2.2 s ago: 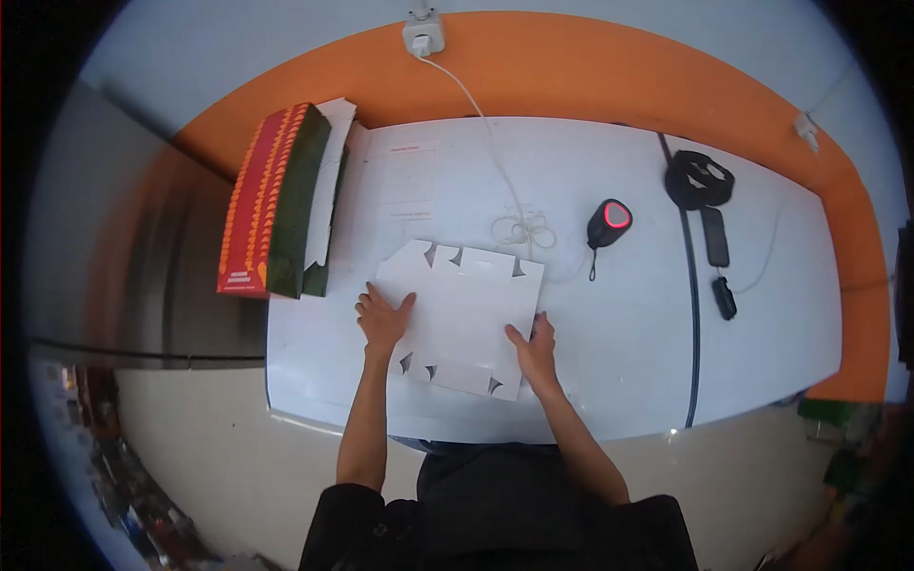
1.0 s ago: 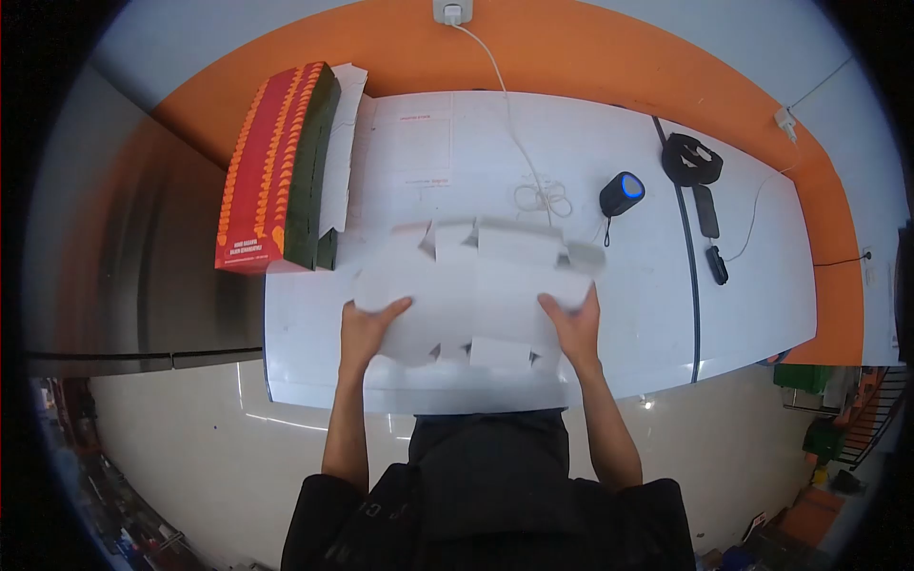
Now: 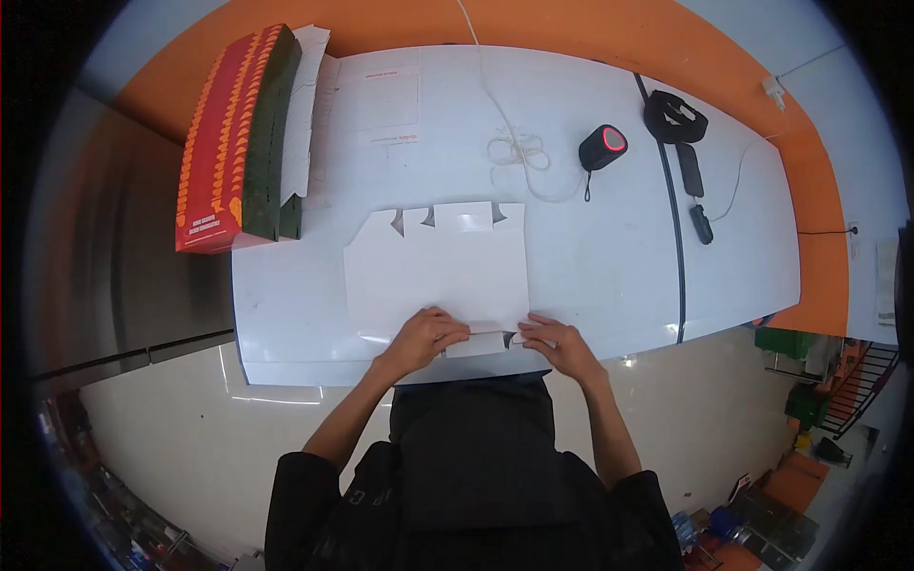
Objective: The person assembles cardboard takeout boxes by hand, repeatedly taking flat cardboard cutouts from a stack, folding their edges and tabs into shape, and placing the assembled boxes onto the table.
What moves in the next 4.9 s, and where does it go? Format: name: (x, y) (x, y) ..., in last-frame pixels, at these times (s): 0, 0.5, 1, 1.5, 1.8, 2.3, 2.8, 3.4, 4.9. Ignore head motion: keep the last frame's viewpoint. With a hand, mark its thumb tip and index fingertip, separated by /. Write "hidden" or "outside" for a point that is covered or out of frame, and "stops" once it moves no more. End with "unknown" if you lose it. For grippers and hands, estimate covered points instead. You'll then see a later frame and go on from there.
red and green takeout box: (437, 274) (436, 274) (436, 275) (437, 284) (426, 270) (440, 278) (463, 283) (398, 263) (443, 284)
left hand: (465, 345)/(467, 331) (467, 331)/(468, 329) (467, 308)/(466, 307) (455, 383)/(452, 379) (405, 349)/(406, 332) (424, 306)/(416, 288) (456, 394)/(402, 318) (419, 313)/(409, 291) (441, 354)/(436, 316)
right hand: (528, 347)/(523, 333) (529, 315)/(531, 309) (491, 321)/(490, 310) (489, 330)/(484, 320) (482, 312)/(482, 302) (457, 327)/(454, 314) (460, 346)/(471, 338) (452, 331)/(438, 291) (472, 316)/(464, 311)

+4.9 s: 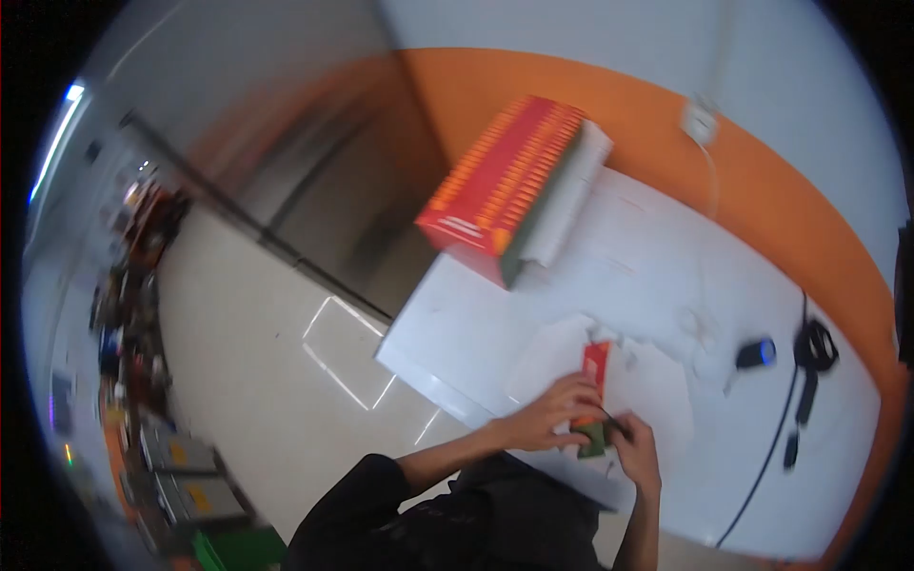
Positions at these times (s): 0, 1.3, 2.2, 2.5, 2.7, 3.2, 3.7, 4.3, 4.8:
red and green takeout box: (611, 397) (593, 377) (603, 371) (639, 241) (659, 210) stops
left hand: (584, 443)/(603, 415) (569, 398)/(563, 397) (601, 399)/(600, 395) (668, 317)/(671, 278) (593, 359)/(593, 316) (543, 397)/(526, 357) (591, 442)/(602, 398) (620, 391)/(614, 342) (539, 384)/(513, 352)
right hand: (612, 431)/(607, 425) (632, 434)/(654, 393) (632, 419)/(627, 411) (651, 424)/(681, 411) (623, 456)/(653, 445) (610, 471)/(637, 460) (648, 432)/(680, 415) (640, 374)/(665, 347) (646, 438)/(673, 424)

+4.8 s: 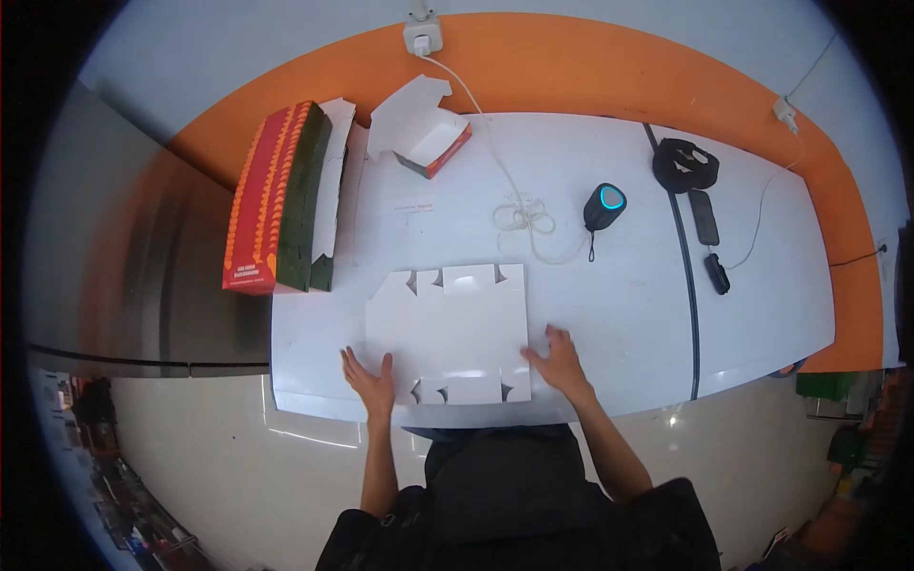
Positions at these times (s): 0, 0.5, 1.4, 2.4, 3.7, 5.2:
red and green takeout box: (448, 334) (439, 338) (428, 339) (413, 359) (433, 338) (458, 327)
left hand: (390, 357)/(352, 344) (374, 378)/(351, 361) (352, 369)/(356, 360) (425, 367)/(434, 371) (412, 365)/(407, 347) (410, 396)/(413, 356)
right hand: (523, 349)/(550, 321) (498, 389)/(525, 355) (484, 412)/(501, 370) (468, 372)/(469, 350) (444, 381)/(443, 370) (482, 388)/(465, 376)

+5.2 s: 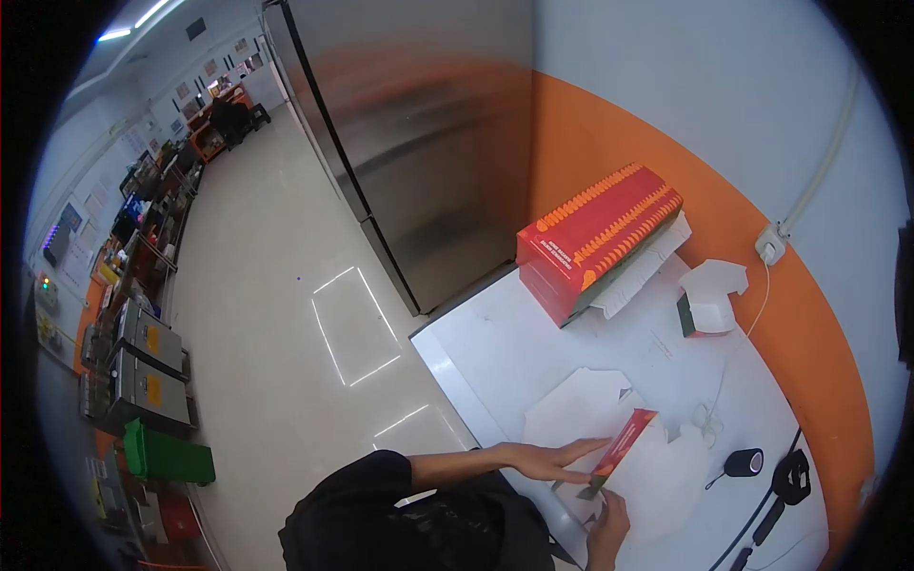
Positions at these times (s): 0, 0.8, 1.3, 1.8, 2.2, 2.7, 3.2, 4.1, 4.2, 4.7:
red and green takeout box: (636, 457) (626, 464) (617, 455) (626, 457) (636, 444) (710, 348) stops
left hand: (588, 475)/(606, 449) (604, 501)/(614, 496) (600, 454)/(598, 451) (604, 467)/(607, 463) (635, 460)/(640, 457) (625, 459)/(652, 436) (577, 504)/(586, 501) (567, 504)/(584, 496) (569, 503)/(584, 496) (578, 471)/(588, 476)
right hand: (605, 507)/(605, 490) (615, 506)/(616, 495) (642, 500)/(656, 489) (638, 476)/(651, 471) (634, 495)/(650, 481) (594, 521)/(631, 519) (604, 534)/(611, 529) (599, 533)/(604, 527) (600, 534)/(604, 529) (612, 515)/(622, 513)

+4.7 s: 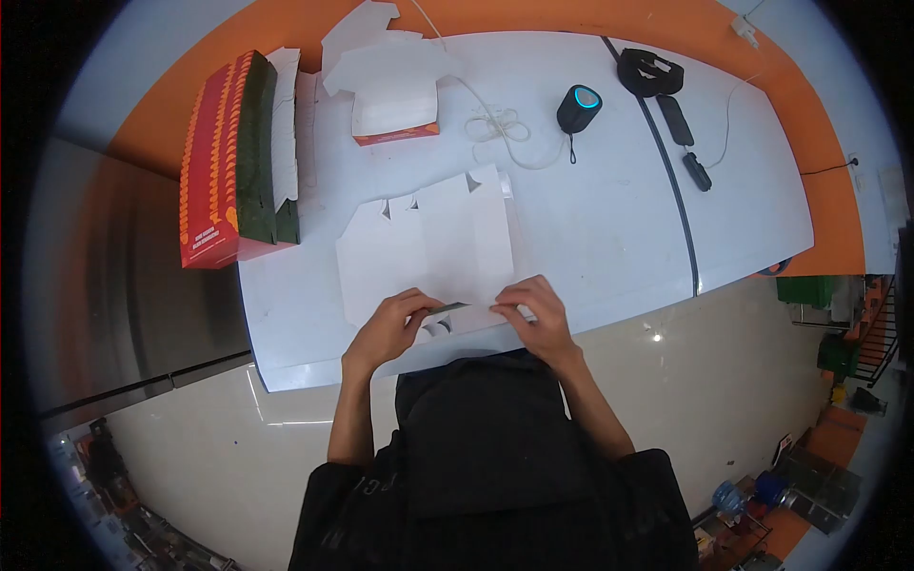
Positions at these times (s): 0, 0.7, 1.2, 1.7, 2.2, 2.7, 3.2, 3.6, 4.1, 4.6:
red and green takeout box: (428, 251) (405, 271) (406, 288) (406, 274) (436, 255) (454, 243) (492, 266) (427, 236) (481, 246) (462, 260)
left hand: (428, 316)/(439, 306) (445, 293)/(453, 281) (453, 305)/(453, 273) (448, 389)/(452, 371) (421, 297)/(416, 278) (455, 308)/(453, 287) (487, 327)/(416, 274) (433, 305)/(436, 292) (431, 321)/(432, 279) (456, 309)/(450, 285)
right hand: (498, 308)/(501, 298) (474, 290)/(458, 274) (475, 305)/(463, 292) (491, 300)/(482, 291) (479, 307)/(473, 297) (475, 302)/(471, 291) (479, 296)/(484, 274) (446, 347)/(418, 301) (497, 302)/(479, 295) (480, 307)/(471, 290)

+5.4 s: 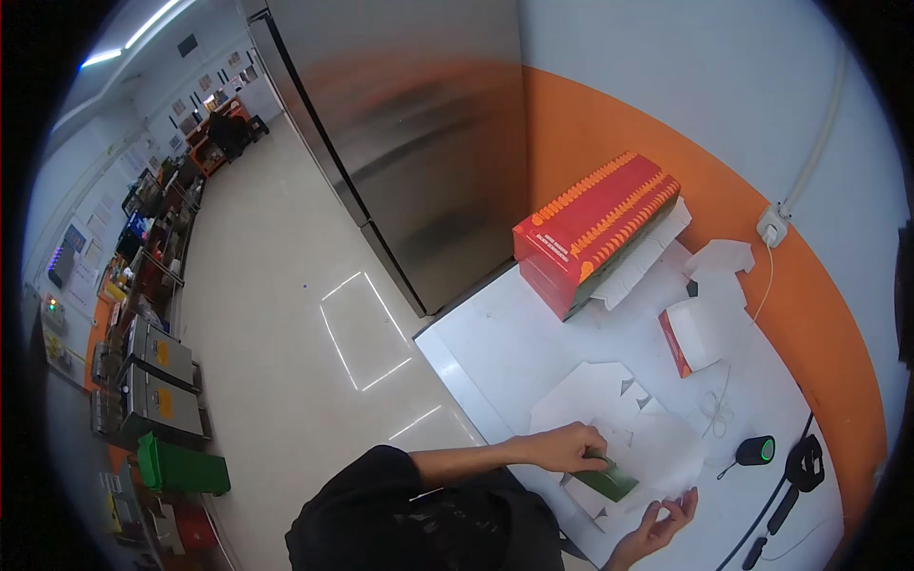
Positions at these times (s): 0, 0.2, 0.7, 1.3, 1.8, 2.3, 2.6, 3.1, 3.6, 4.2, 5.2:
red and green takeout box: (646, 457) (640, 446) (632, 459) (696, 322) (687, 309) stops
red and green takeout box: hidden hidden hidden (616, 445) (616, 445) (622, 444) (626, 446) (623, 452) (610, 443) (617, 422) (656, 506)
left hand: (602, 469)/(595, 463) (604, 460)/(601, 454) (605, 480)/(601, 473) (712, 399)/(713, 386) (577, 442)/(599, 403) (582, 501)/(594, 499) (591, 491)/(595, 489) (623, 465)/(620, 465) (610, 490)/(615, 486) (569, 446)/(582, 435) (593, 507)/(628, 453)
right hand: (667, 506)/(687, 498) (670, 512)/(684, 500) (623, 479)/(633, 471) (661, 512)/(683, 497) (591, 527)/(618, 516) (619, 528)/(622, 529) (614, 529)/(628, 518) (635, 508)/(650, 499) (615, 500)/(622, 486) (619, 494)/(624, 486) (644, 508)/(660, 491)

